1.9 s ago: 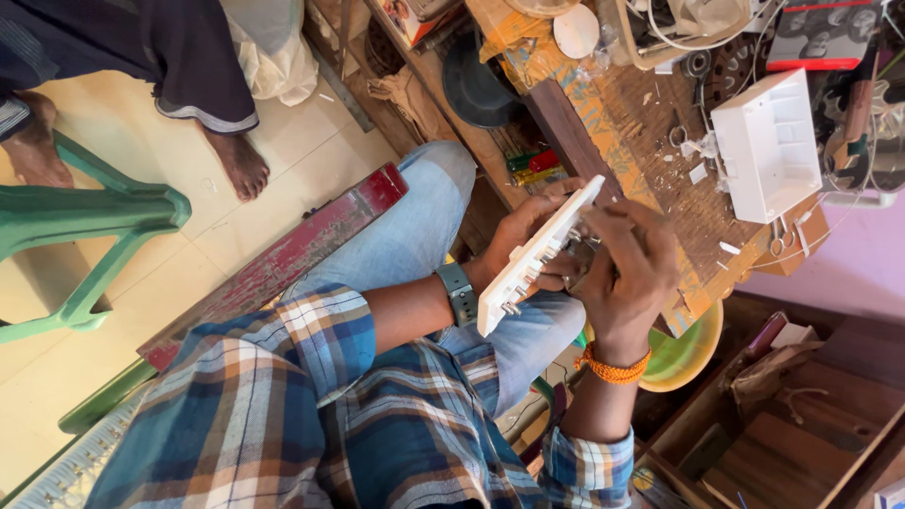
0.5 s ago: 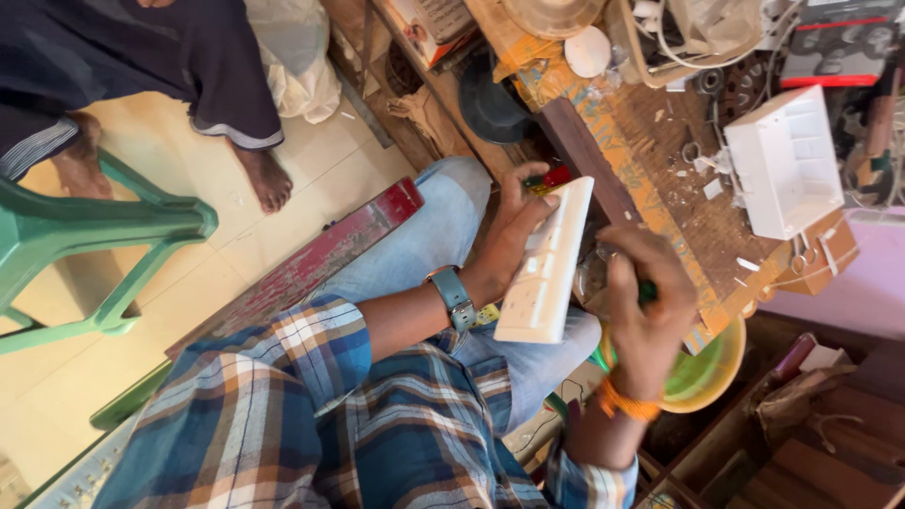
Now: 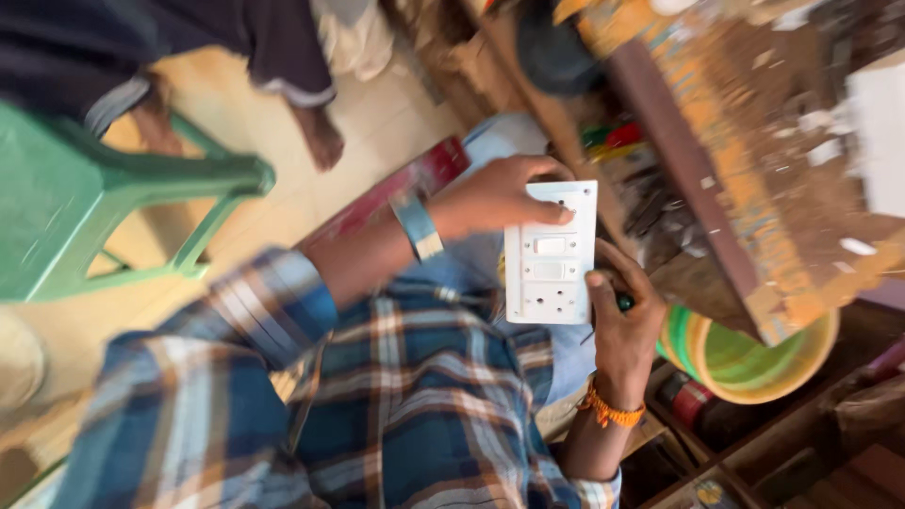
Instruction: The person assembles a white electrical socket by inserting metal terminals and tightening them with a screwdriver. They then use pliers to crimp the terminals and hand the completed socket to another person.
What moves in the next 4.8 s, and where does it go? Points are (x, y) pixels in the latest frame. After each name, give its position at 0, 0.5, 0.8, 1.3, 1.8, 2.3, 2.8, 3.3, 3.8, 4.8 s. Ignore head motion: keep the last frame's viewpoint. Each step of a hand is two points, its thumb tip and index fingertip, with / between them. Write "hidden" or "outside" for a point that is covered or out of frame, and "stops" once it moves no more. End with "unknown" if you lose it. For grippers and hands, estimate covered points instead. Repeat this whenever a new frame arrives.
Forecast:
white switch and socket plate: (550, 253) (469, 295) (485, 310) (492, 315) (494, 318) (491, 318) (490, 319) (488, 317) stops
green-handled screwdriver: (617, 305) (544, 325) (636, 368) (596, 337) (599, 338) (582, 333) (570, 327) (587, 325) (600, 323) (580, 326)
left hand: (573, 220)/(570, 183) (485, 264)/(492, 257) (504, 296)/(514, 280) (545, 278)/(523, 289) (550, 281)/(519, 290) (544, 282)/(515, 286) (543, 273)/(515, 286) (539, 267)/(508, 278) (543, 264)/(513, 276) (535, 273)/(499, 278)
right hand: (587, 274)/(600, 245) (529, 317)/(544, 303) (614, 353)/(685, 349) (570, 322)/(641, 321) (576, 322)/(626, 332) (559, 318)/(601, 296) (554, 323)/(588, 316) (566, 321)/(605, 307) (569, 317)/(614, 308) (561, 322)/(604, 306)

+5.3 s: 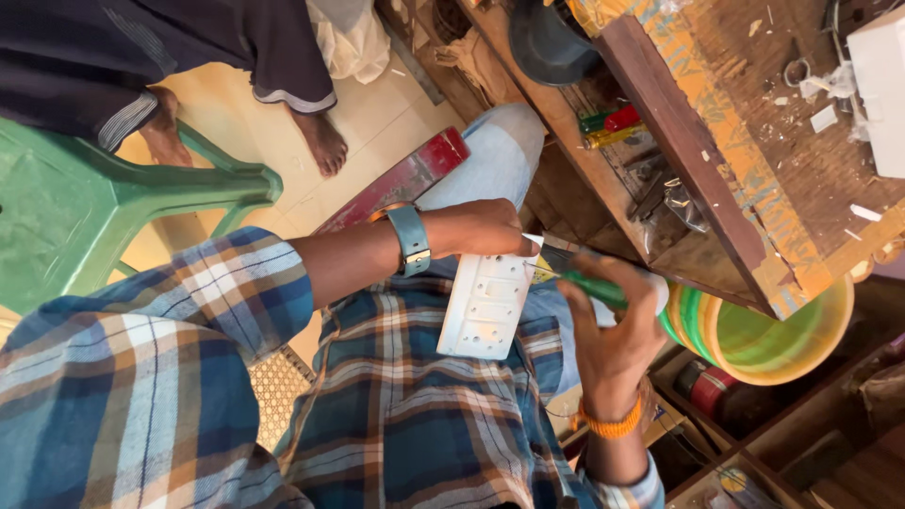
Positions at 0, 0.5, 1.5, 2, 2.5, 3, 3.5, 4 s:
white switch and socket plate: (489, 297) (489, 295) (567, 248) (580, 328) (600, 313) (604, 312) (614, 372) (552, 351)
green-handled screwdriver: (588, 284) (593, 283) (572, 383) (565, 418) (587, 405) (593, 397) (584, 448) (532, 423)
left hand: (531, 250)/(492, 258) (540, 239)/(503, 258) (583, 319)/(582, 282) (623, 174)/(621, 172) unknown
right hand: (557, 287)/(603, 268) (571, 277)/(614, 260) (549, 303)/(571, 273) (609, 372)/(572, 353) (620, 350)/(588, 335) (624, 351)/(597, 336) (627, 414)/(612, 392) (566, 388)/(549, 370)

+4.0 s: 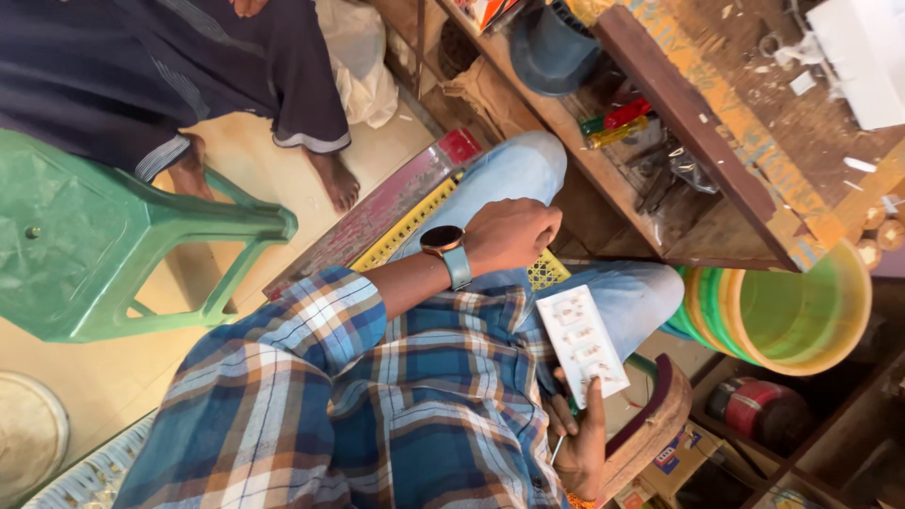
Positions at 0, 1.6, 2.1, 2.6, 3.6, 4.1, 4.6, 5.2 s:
white switch and socket plate: (581, 345) (629, 315) (654, 322) (668, 319) (577, 360) (577, 375) (664, 345) (657, 330)
green-handled screwdriver: (568, 421) (620, 404) (642, 399) (654, 395) hidden hidden hidden hidden
pliers with taped handles: hidden hidden outside (680, 162) (577, 227) (577, 260) (707, 148) (679, 118)
left hand: (540, 238)/(542, 240) (857, 85)/outside outside (718, 232)/(775, 195) (600, 144)/(611, 200) (602, 172)/(630, 236) (694, 99)/(729, 72) (656, 107)/(653, 9)
right hand: (600, 380)/(580, 366) (640, 345)/(613, 342) (669, 356)/(648, 344) (683, 352)/(661, 342) (577, 406)/(582, 359) (592, 408)/(572, 353) (695, 403)/(686, 313) (751, 329)/(678, 267)

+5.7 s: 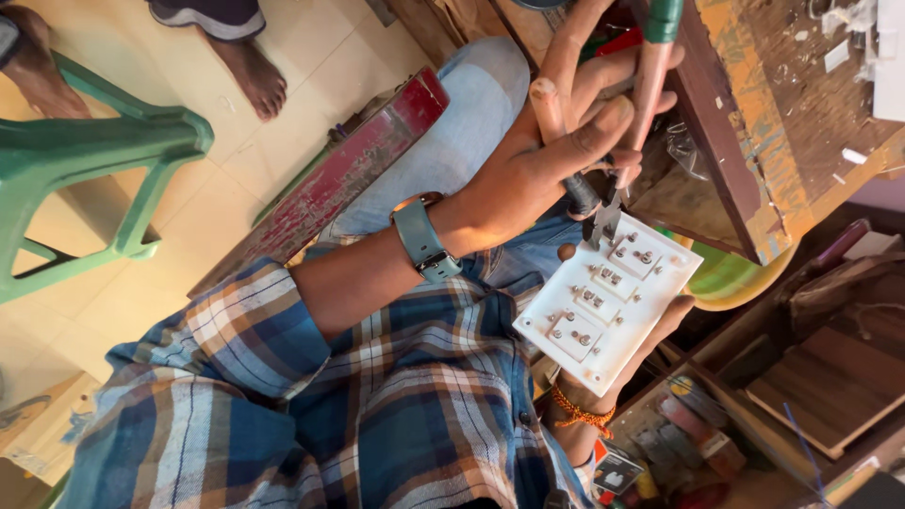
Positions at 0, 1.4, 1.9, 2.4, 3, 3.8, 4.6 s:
white switch and socket plate: (608, 300) (701, 266) (710, 320) (690, 320) (697, 310) (692, 298) (594, 326)
green-handled screwdriver: hidden (529, 378) (754, 368) (740, 368) (724, 350) (740, 349) (658, 355)
pliers with taped handles: (608, 148) (686, 113) (716, 187) (698, 186) (695, 174) (681, 168) (629, 171)
left hand: (607, 131)/(599, 10) outside/(672, 40) (693, 35)/(729, 122) (670, 49)/(699, 115) (663, 38)/(705, 95) (632, 35)/(681, 112) (616, 44)/(658, 66)
right hand: (696, 334)/(659, 274) (541, 367)/(540, 354) (737, 342)/(764, 350) (720, 343)/(752, 357) (710, 329)/(737, 341) (737, 344)/(754, 339) (646, 368)/(669, 324)

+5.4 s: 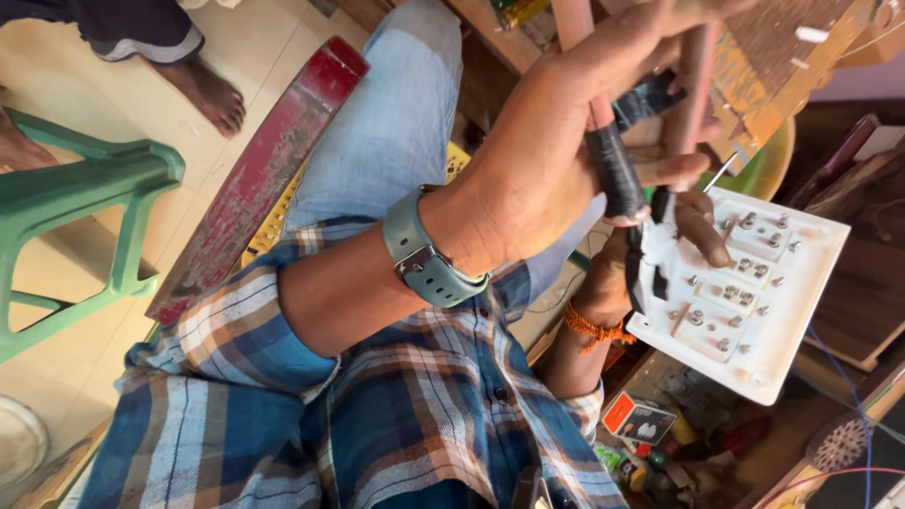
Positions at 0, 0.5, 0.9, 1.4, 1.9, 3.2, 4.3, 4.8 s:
white switch and socket plate: (738, 293) (712, 273) (698, 248) (700, 213) (697, 198) (624, 410) (629, 243) (653, 243)
green-handled screwdriver: (700, 191) (686, 187) hidden hidden hidden hidden hidden (768, 187)
pliers with taped handles: (646, 163) (625, 171) (600, 149) (558, 136) (604, 104) outside (711, 35) (740, 56)
left hand: (630, 31)/(702, 28) (623, 74)/(635, 21) (585, 46)/(648, 66) (496, 5)/(561, 34) outside outside outside outside
right hand: (648, 214)/(668, 210) (682, 233)/(678, 224) (678, 234)/(672, 227) (677, 209)/(676, 185) (658, 202)/(648, 189) (696, 468)/(690, 389) (733, 232)/(645, 158) (741, 261)/(688, 178)

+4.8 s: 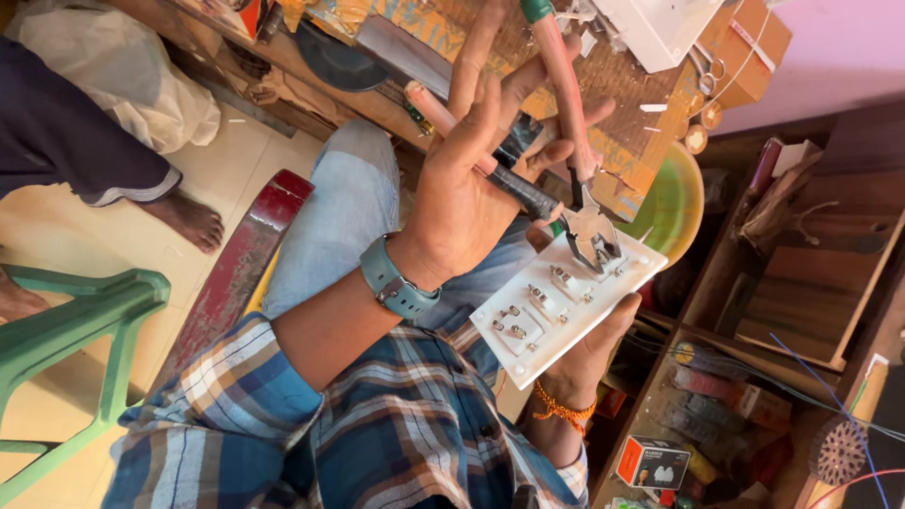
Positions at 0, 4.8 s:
white switch and socket plate: (568, 298) (568, 189)
green-handled screwdriver: (643, 238) (656, 198)
pliers with taped handles: (544, 167) (515, 114)
left hand: (477, 89)/(497, 20) (446, 59)/(482, 85)
right hand: (635, 303)/(587, 238) (633, 191)/(631, 211)

